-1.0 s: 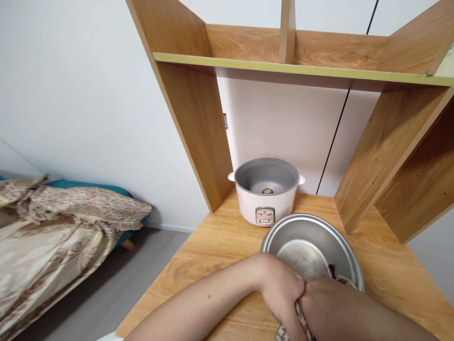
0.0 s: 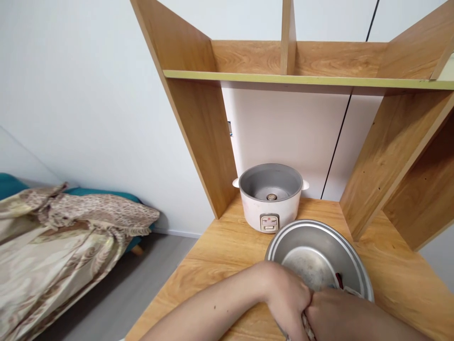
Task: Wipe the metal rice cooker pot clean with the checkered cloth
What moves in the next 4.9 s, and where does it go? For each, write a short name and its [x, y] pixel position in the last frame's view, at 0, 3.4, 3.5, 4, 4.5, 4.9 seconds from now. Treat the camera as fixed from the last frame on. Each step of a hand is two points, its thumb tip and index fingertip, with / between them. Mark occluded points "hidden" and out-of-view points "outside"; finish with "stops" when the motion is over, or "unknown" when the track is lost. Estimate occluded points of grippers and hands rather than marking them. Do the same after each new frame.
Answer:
right hand: outside [295, 339]/outside outside unknown

